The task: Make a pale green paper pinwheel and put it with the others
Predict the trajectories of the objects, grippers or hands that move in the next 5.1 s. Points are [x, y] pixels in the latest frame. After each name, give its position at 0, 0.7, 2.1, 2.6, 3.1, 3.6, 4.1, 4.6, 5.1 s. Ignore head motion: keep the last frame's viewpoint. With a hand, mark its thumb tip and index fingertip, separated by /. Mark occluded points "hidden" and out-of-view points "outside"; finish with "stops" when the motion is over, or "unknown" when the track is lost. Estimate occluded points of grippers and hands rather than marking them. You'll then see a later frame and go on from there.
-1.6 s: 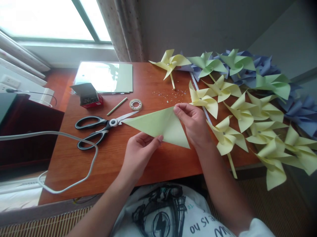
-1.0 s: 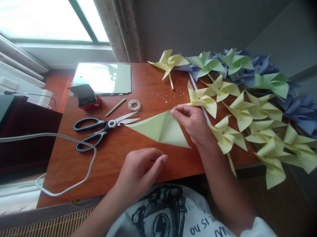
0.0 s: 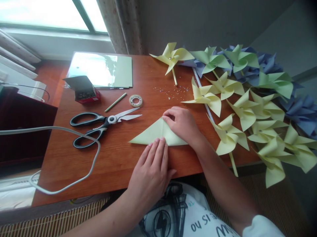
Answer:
left hand: [174, 168]/[167, 145] [181, 182]/[169, 145] unknown
right hand: [164, 116]/[163, 120] [163, 117]/[163, 120] [197, 146]/[185, 132] [181, 161]/[170, 143] [180, 160]/[170, 143] [180, 151]/[173, 139] [183, 140]/[178, 129] [179, 138]/[176, 126] [178, 139]/[176, 128]

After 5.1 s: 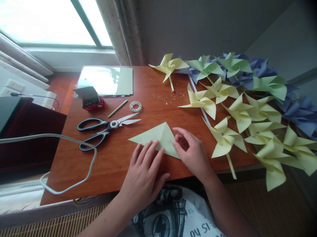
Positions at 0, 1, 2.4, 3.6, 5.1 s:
pale green folded paper sheet: [161, 138] [167, 131] [167, 155] [170, 157] [169, 158]
left hand: [163, 171]/[165, 150] [162, 138]/[162, 140] [165, 146]/[163, 144] [166, 150]/[164, 152] [165, 151]/[164, 155]
right hand: [175, 141]/[172, 131] [174, 165]/[172, 170] [171, 148]/[163, 137] [170, 146]/[167, 149] [171, 143]/[169, 147]

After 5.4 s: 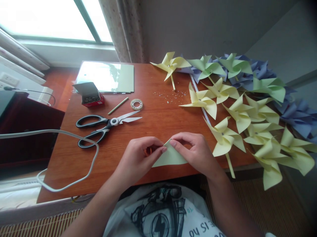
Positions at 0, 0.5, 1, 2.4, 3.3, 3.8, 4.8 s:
pale green folded paper sheet: [170, 156] [166, 152] [157, 145] [159, 131] [120, 123] [123, 123] [135, 127]
black and white scissors: [109, 123] [109, 123] [109, 123] [145, 127] [160, 126] [165, 131] [185, 120]
left hand: [167, 148]/[165, 153] [161, 144]/[159, 149] [150, 140]/[148, 143] [145, 142]/[144, 126] [121, 123]/[120, 120] [126, 124]/[124, 118] [134, 122]/[133, 116]
right hand: [171, 142]/[169, 146] [169, 140]/[168, 146] [170, 142]/[171, 150] [176, 136]/[174, 142] [153, 148]/[147, 147] [176, 148]/[178, 149] [193, 145]/[180, 137]

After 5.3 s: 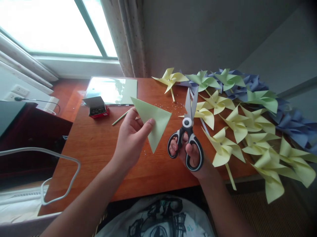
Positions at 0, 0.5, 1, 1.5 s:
pale green folded paper sheet: [153, 120] [148, 111] stops
black and white scissors: [187, 128] [173, 128] stops
left hand: [157, 120]/[152, 110] [156, 116]/[154, 113] [156, 117]/[156, 118] [156, 117]/[156, 118]
right hand: [186, 147]/[179, 144] [174, 139]/[170, 142] [171, 141]/[170, 145] [170, 141]/[171, 145]

